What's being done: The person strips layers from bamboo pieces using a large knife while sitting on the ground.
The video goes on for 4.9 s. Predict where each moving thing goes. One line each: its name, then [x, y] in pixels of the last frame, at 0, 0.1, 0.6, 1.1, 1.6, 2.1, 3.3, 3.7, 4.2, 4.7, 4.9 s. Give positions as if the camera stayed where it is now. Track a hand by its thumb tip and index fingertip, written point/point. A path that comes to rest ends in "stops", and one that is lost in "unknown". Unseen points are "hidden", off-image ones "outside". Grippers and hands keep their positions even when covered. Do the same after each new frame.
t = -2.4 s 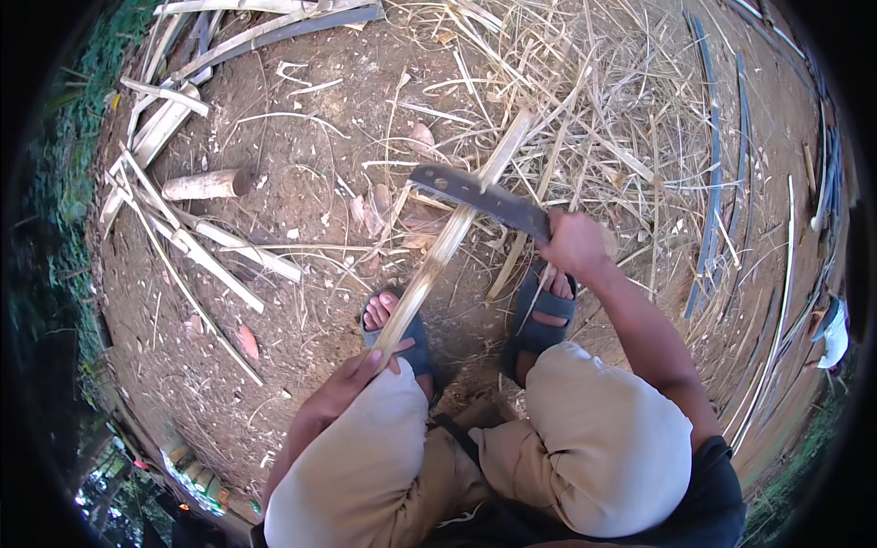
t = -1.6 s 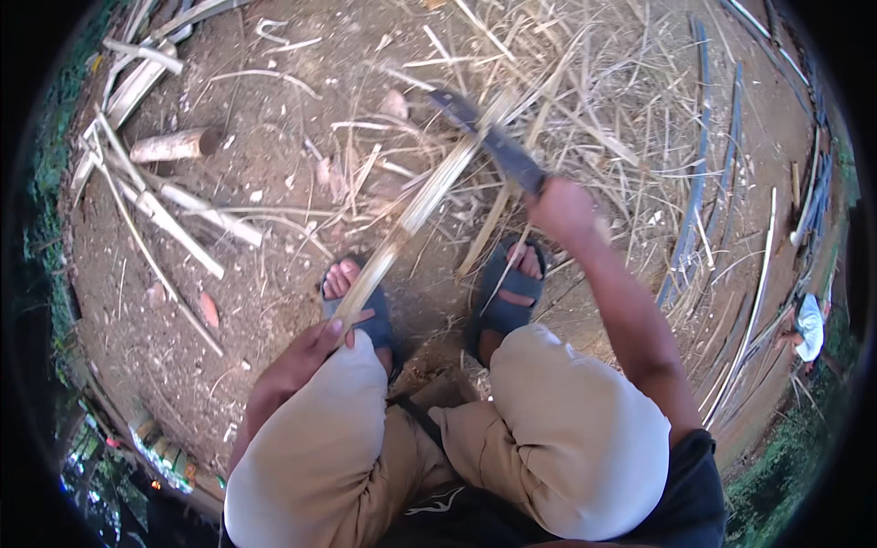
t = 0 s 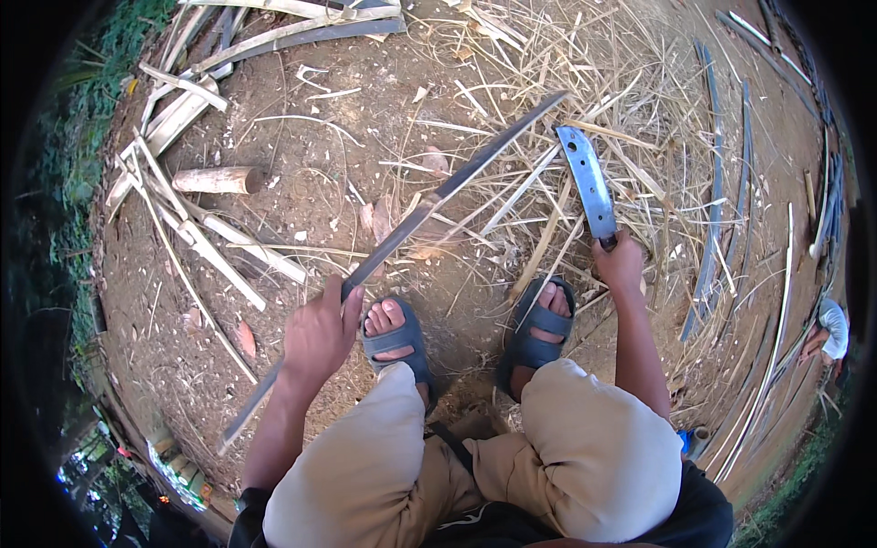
large knife with wooden handle: [598, 205] [598, 205] [593, 179] [593, 179] [598, 211] [618, 204] [502, 198] [552, 101] [515, 163] [439, 331] [432, 327]
long dark-skinned bamboo strip: [395, 238] [395, 231] [368, 187] [518, 137] [504, 126] [493, 130] [487, 143] [489, 137] [483, 143] [486, 136] [478, 142]
left hand: [357, 292]/[341, 298] [350, 277]/[330, 279] [309, 191]/[285, 148] [473, 265]/[487, 290] [457, 265]/[476, 287] [442, 265]/[453, 292] [431, 305]/[435, 324] [426, 301]/[426, 319] [422, 296]/[431, 320] [416, 286]/[446, 320] [412, 295]/[438, 315]
right hand: [600, 243]/[615, 237] [608, 219]/[632, 198] [546, 222]/[560, 224] [500, 183]/[488, 197] [608, 252]/[627, 236] [601, 251]/[621, 250] [554, 207]/[565, 197] [578, 161]/[589, 156] [561, 197]/[571, 187] [499, 336]/[496, 305] [502, 331]/[499, 302]

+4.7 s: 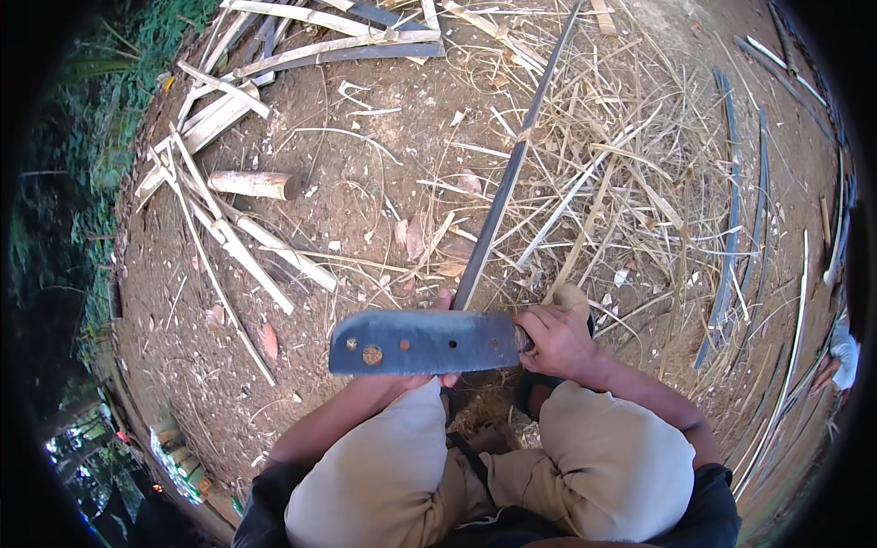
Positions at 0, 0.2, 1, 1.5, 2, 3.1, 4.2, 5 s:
large knife with wooden handle: [466, 341] [460, 337] [461, 351] [480, 314] [539, 198] [472, 323] [456, 304] [460, 298]
long dark-skinned bamboo strip: [515, 162] [508, 167] [519, 163] [512, 165] [518, 166] [469, 209] [467, 209] [466, 230]
left hand: [443, 300]/[470, 334] [439, 309]/[462, 329] [429, 309]/[446, 324] [443, 323]/[453, 345] [443, 315]/[457, 346] [399, 359]/[390, 358] [427, 337]/[403, 319] [410, 355]/[387, 349]
right hand: [519, 352]/[518, 322] [522, 348]/[521, 320] [525, 348]/[525, 323] [548, 317]/[551, 302] [578, 245]/[585, 236] [510, 336]/[516, 316] [506, 314]/[513, 293] [514, 293]/[520, 276]

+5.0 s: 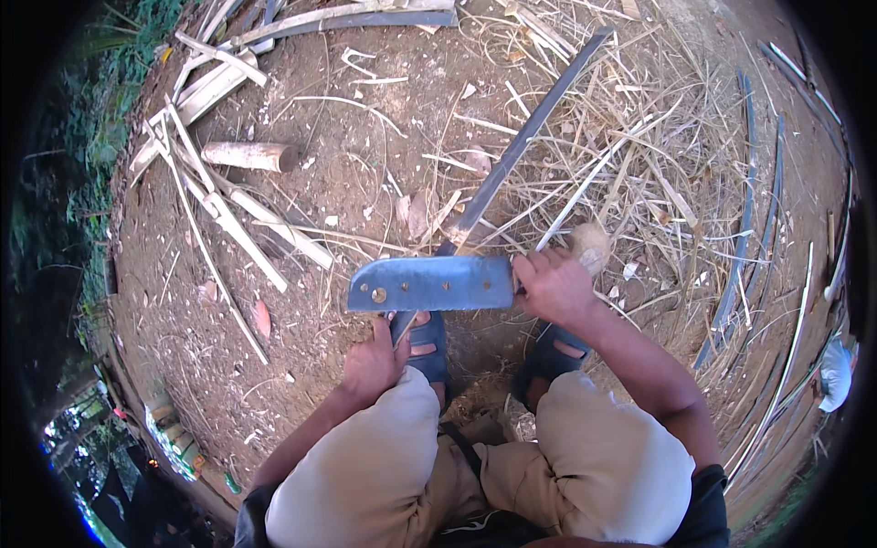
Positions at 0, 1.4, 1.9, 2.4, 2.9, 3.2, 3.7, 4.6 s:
large knife with wooden handle: [466, 284] [551, 181] [586, 141] [606, 105] [554, 190] [498, 272] [478, 263] [543, 171]
long dark-skinned bamboo strip: [474, 210] [451, 230] [451, 229] [455, 221] [479, 221] [478, 215] [509, 161] [490, 204]
left hand: [409, 339]/[385, 332] [363, 391]/[343, 383] [357, 395]/[340, 387] [356, 385]/[338, 378] [379, 373]/[381, 385] [376, 367]/[377, 389] [439, 283]/[438, 292] [406, 330]/[396, 331]
right hand: [522, 280]/[529, 263] [588, 203]/[600, 197] [614, 169]/[626, 165] [620, 144]/[628, 147] [580, 230]/[596, 222] [536, 300]/[549, 281] [531, 298]/[547, 272] [582, 220]/[596, 209]

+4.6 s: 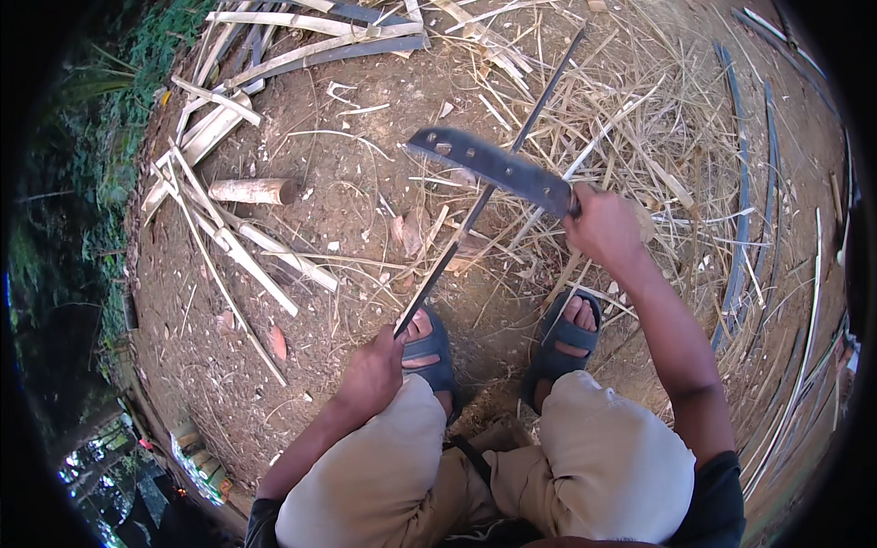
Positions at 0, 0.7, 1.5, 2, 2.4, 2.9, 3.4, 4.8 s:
large knife with wooden handle: [521, 178] [523, 202] [549, 163] [588, 135] [561, 155] [596, 130] [598, 136] [602, 210]
long dark-skinned bamboo strip: [473, 216] [462, 238] [457, 245] [456, 245] [450, 252] [453, 251] [453, 252] [482, 135]
left hand: [404, 343]/[395, 345] [367, 389]/[361, 392] [353, 412]/[352, 421] [360, 403]/[362, 414] [359, 400]/[361, 413] [361, 396]/[363, 409] [360, 401]/[362, 416] [420, 275]/[400, 240]
right hand: [565, 221]/[578, 208] [573, 219]/[579, 204] [586, 186]/[593, 182] [607, 169]/[617, 166] [595, 178]/[603, 176] [613, 167]/[622, 167] [616, 172]/[623, 170] [500, 202]/[508, 219]

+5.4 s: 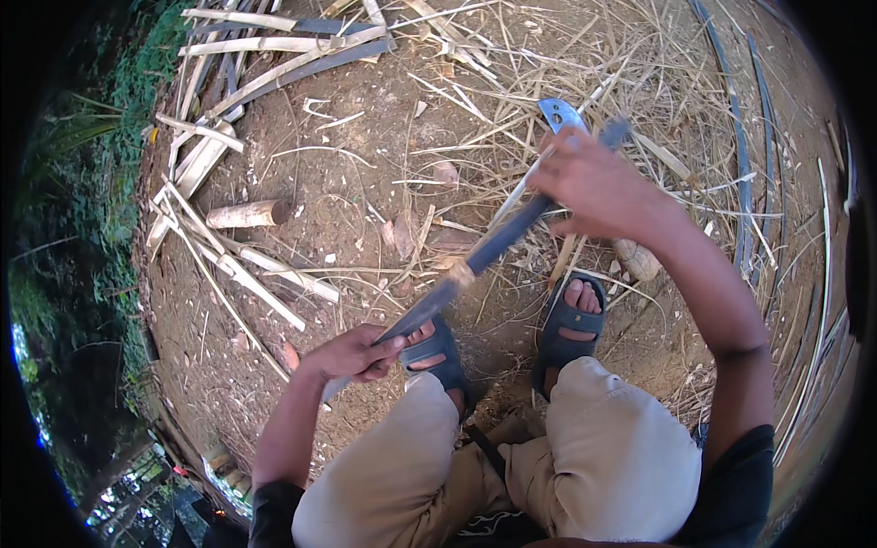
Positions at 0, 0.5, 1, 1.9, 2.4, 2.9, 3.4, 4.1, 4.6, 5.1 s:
large knife with wooden handle: [565, 121] [595, 178] [515, 231] [474, 262] [492, 206] [483, 220] [505, 210] [491, 204] [474, 239] [496, 220]
long dark-skinned bamboo strip: [459, 278] [440, 253] [439, 249] [427, 286] [434, 280] [430, 280] [433, 278] [442, 269] [433, 274] [435, 275]
left hand: [402, 338]/[396, 360] [409, 299]/[426, 327] [409, 289]/[427, 328] [408, 296]/[421, 333] [410, 303]/[423, 337] [409, 306]/[417, 340] [406, 316]/[416, 338] [414, 316]/[423, 354] [409, 321]/[401, 362] [404, 327]/[416, 367]
right hand: [546, 211]/[547, 184] [609, 230]/[627, 193] [552, 290]/[551, 248] [543, 268]/[513, 242] [537, 266]/[517, 229] [541, 259]/[517, 225] [562, 230]/[544, 203] [542, 254]/[520, 218] [529, 246]/[501, 225] [548, 253]/[525, 217]

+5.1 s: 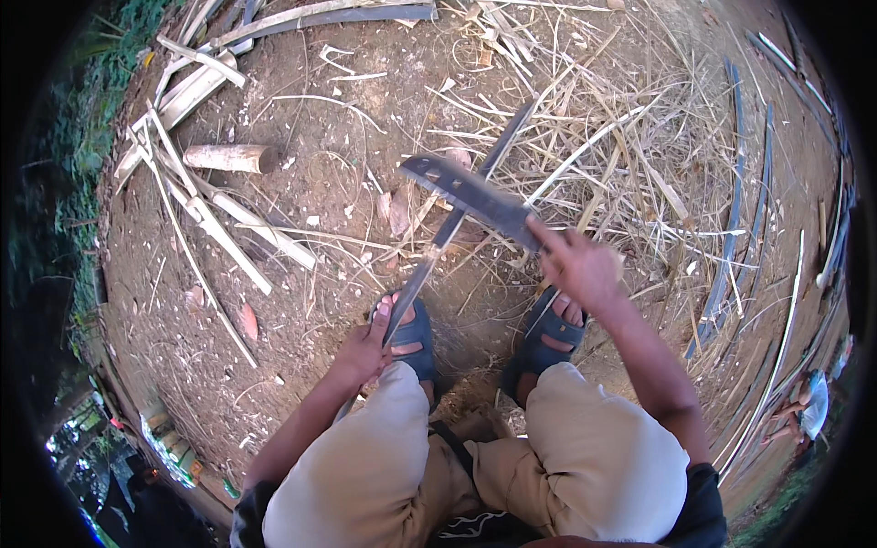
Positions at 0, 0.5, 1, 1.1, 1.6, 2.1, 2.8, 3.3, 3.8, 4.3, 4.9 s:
large knife with wooden handle: [500, 214] [493, 219] [514, 190] [499, 212] [576, 141] [591, 201] stops
long dark-skinned bamboo strip: [429, 258] [434, 258] [433, 254] [428, 256] [435, 245] [348, 247] [327, 127] [335, 182] [337, 173] [704, 158] [734, 224]
split bamboo slat: [217, 233] [217, 233] [217, 233] [217, 233] [217, 233] [217, 233] [217, 233] [217, 233] [217, 233] [217, 233] [193, 200]
left hand: [387, 308]/[393, 353] [400, 324]/[394, 332] [390, 325]/[383, 333] [388, 328]/[380, 335] [385, 326]/[374, 335] [298, 306]/[267, 328] [394, 190]/[362, 103] [276, 151]/[288, 148] [278, 152]/[304, 152] [270, 246]/[257, 260] [243, 259]/[262, 254]
right hand: [547, 258]/[535, 218] [536, 274]/[519, 232] [555, 241]/[543, 202] [558, 241]/[542, 204] [592, 191]/[593, 159] [586, 240]/[607, 208] [565, 284]/[588, 277] [542, 304]/[533, 334] [542, 300]/[546, 319] [683, 296]/[676, 310] [700, 306]/[687, 324]

